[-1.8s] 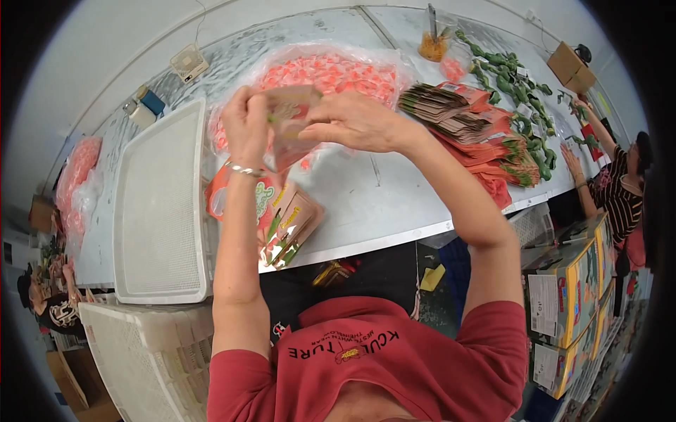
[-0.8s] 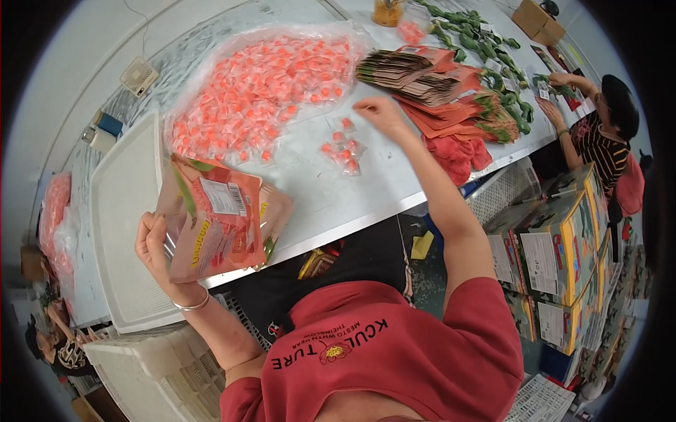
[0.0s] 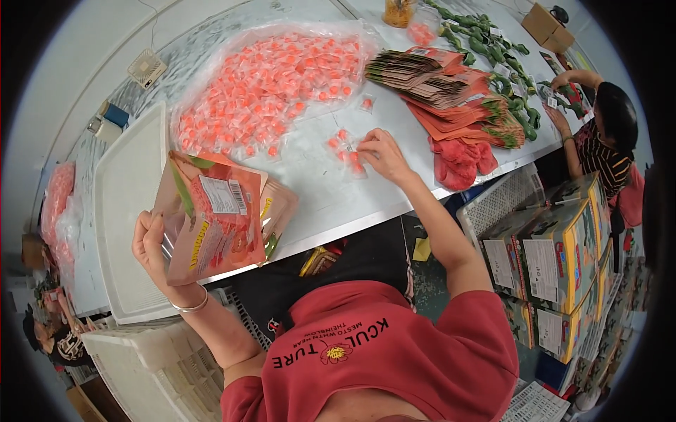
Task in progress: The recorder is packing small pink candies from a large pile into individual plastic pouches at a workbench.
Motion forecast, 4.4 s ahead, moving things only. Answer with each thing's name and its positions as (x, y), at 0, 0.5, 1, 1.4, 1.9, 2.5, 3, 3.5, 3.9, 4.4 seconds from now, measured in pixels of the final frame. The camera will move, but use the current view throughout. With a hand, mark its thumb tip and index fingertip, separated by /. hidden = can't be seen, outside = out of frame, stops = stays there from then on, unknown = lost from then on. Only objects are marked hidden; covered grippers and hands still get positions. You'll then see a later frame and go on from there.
red Peeled Fudge pouch: (211, 216) (198, 214) (276, 137) (323, 142) (318, 143) (167, 137) (192, 209) (196, 215) (195, 217) (199, 200)
handful of wrapped pink candies: (348, 152) (343, 151) (364, 114) hidden hidden hidden hidden hidden hidden hidden
handful of wrapped pink candies: hidden hidden hidden hidden hidden hidden (303, 149) (328, 149) (322, 149) (322, 149)
left hand: (156, 215)/(159, 241) (141, 215)/(146, 240) (228, 116)/(235, 130) (305, 94)/(303, 103) (291, 98)/(294, 108) (131, 136)/(140, 154) (150, 202)/(154, 223) (143, 216)/(147, 236) (143, 214)/(147, 236) (142, 194)/(145, 218)
right hand: (369, 146)/(364, 140) (349, 161)/(351, 133) (349, 113)/(348, 111) (315, 79)/(322, 71) (306, 116)/(305, 104) (264, 103)/(265, 109) (310, 153)/(310, 136) (356, 121)/(352, 112) (316, 162)/(315, 141) (333, 147)/(329, 128)

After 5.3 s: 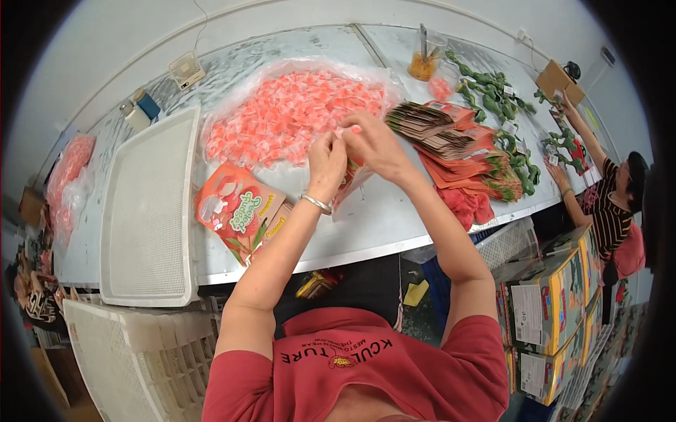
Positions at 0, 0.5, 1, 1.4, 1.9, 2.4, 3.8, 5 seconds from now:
red Peeled Fudge pouch: (353, 177) (347, 180) (307, 198) (267, 207) (273, 208) (266, 190) (161, 129) (172, 139)
left hand: (337, 137)/(339, 149) (327, 129)/(335, 137) (295, 160)/(308, 166) (262, 185)/(261, 173) (254, 182)/(257, 173) (242, 168)/(245, 161) (149, 147)/(149, 144) (274, 241)/(266, 228)
right hand: (350, 128)/(353, 129) (374, 185)/(374, 176) (336, 188)/(332, 181) (292, 168)/(283, 141) (290, 171)/(286, 159) (276, 162)/(275, 157) (284, 134)/(280, 134) (332, 195)/(334, 174)

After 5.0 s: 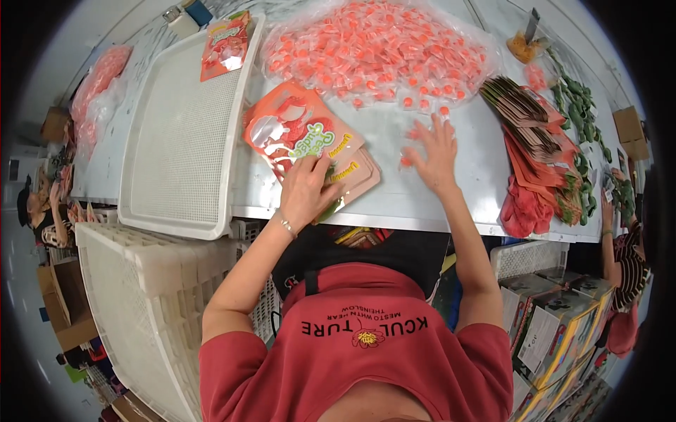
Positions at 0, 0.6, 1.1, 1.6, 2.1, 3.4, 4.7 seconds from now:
red Peeled Fudge pouch: (298, 133) (294, 123) (301, 111) (311, 125) (310, 127) (313, 113) (430, 103)
handful of wrapped pink candies: (414, 146) (432, 133) (432, 133) (432, 133) (433, 152) (439, 158) (462, 124)
left hand: (335, 182)/(330, 165) (319, 150)/(309, 153) (321, 124)/(312, 130) (325, 134)/(317, 138) (317, 139)/(308, 143) (307, 116)/(302, 127) (422, 107)/(417, 105)
right hand: (409, 146)/(418, 125) (346, 149)/(341, 132) (355, 157)/(348, 147) (391, 148)/(388, 129) (427, 147)/(437, 127) (485, 153)/(486, 151) (461, 110)/(459, 115)

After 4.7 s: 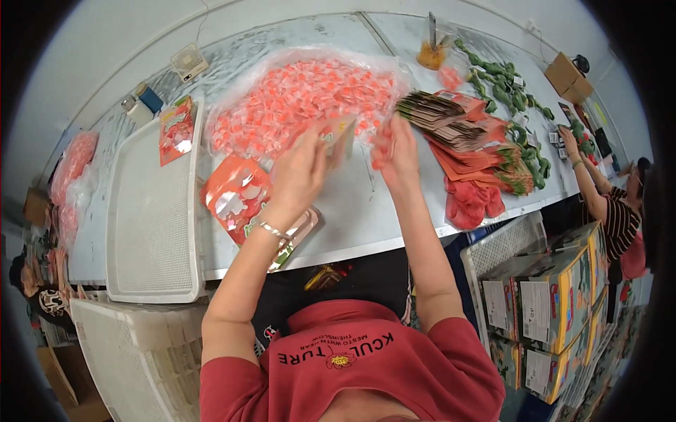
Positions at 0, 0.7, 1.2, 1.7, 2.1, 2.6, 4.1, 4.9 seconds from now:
red Peeled Fudge pouch: (334, 142) (359, 158) (355, 172) (329, 172) (347, 159) (294, 137) (329, 169) (327, 115)
handful of wrapped pink candies: (380, 150) (353, 111) hidden hidden hidden hidden hidden hidden
left hand: (322, 149)/(318, 148) (346, 123)/(341, 130) (339, 122)/(339, 131) (344, 119)/(340, 127) (340, 123)/(334, 127) (337, 127)/(327, 129) (321, 123)/(319, 127) (312, 123)/(306, 126)
right hand: (372, 138)/(374, 143) (353, 113)/(354, 103) (346, 119)/(350, 119) (354, 108)/(357, 106) (351, 127)/(358, 123) (343, 152)/(346, 144) (329, 115)/(334, 114) (357, 194)/(357, 184)

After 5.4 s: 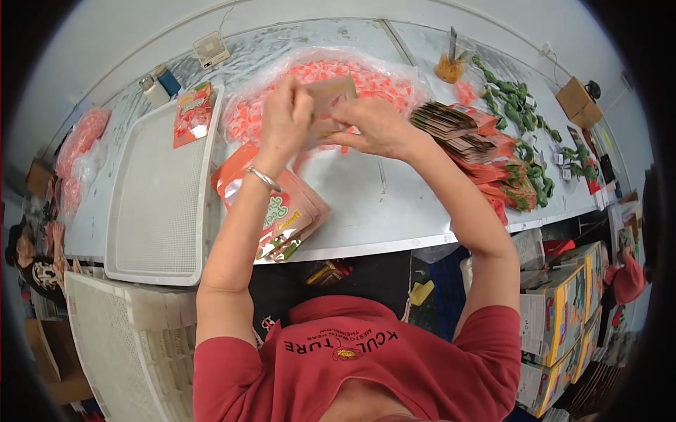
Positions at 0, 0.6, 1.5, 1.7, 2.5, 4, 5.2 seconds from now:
red Peeled Fudge pouch: (325, 111) (236, 190) (248, 195) (269, 173) (312, 146) (358, 126) (284, 163)
handful of wrapped pink candies: hidden hidden (376, 177) (371, 175) (350, 191) hidden hidden
left hand: (302, 96)/(298, 100) (190, 169)/(189, 186) (198, 169)/(197, 188) (224, 148)/(223, 165) (286, 117)/(278, 131) (334, 108)/(329, 114) (243, 135)/(237, 152)
right hand: (334, 141)/(335, 124) (310, 155)/(318, 142) (388, 147)/(383, 143) (368, 166)/(371, 153) (343, 195)/(345, 180) (351, 164)/(356, 140) (395, 151)/(393, 145)

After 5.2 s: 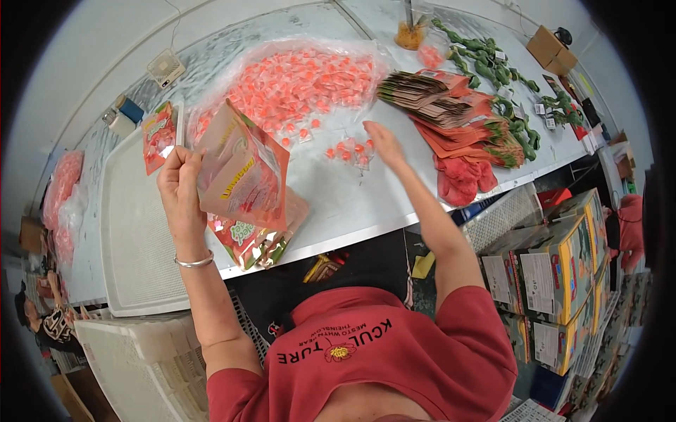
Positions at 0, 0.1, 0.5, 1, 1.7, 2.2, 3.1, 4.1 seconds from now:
red Peeled Fudge pouch: (243, 171) (244, 173) (251, 163) (244, 166) (288, 144) (332, 153) (331, 159) (253, 188)
handful of wrapped pink candies: (350, 152) (338, 152) (337, 152) (337, 152) (360, 138) (316, 101) hidden hidden
left hand: (196, 153)/(194, 171) (198, 154)/(196, 172) (206, 147)/(203, 165) (195, 151)/(196, 169) (256, 124)/(251, 140) (312, 110)/(308, 117) (330, 118)/(333, 134) (237, 168)/(242, 161)
right hand: (366, 129)/(363, 124) (343, 143)/(346, 126) (362, 142)/(361, 136) (367, 140)/(366, 132) (349, 131)/(350, 133) (325, 102)/(322, 91) (356, 188)/(354, 165) (276, 156)/(269, 142)

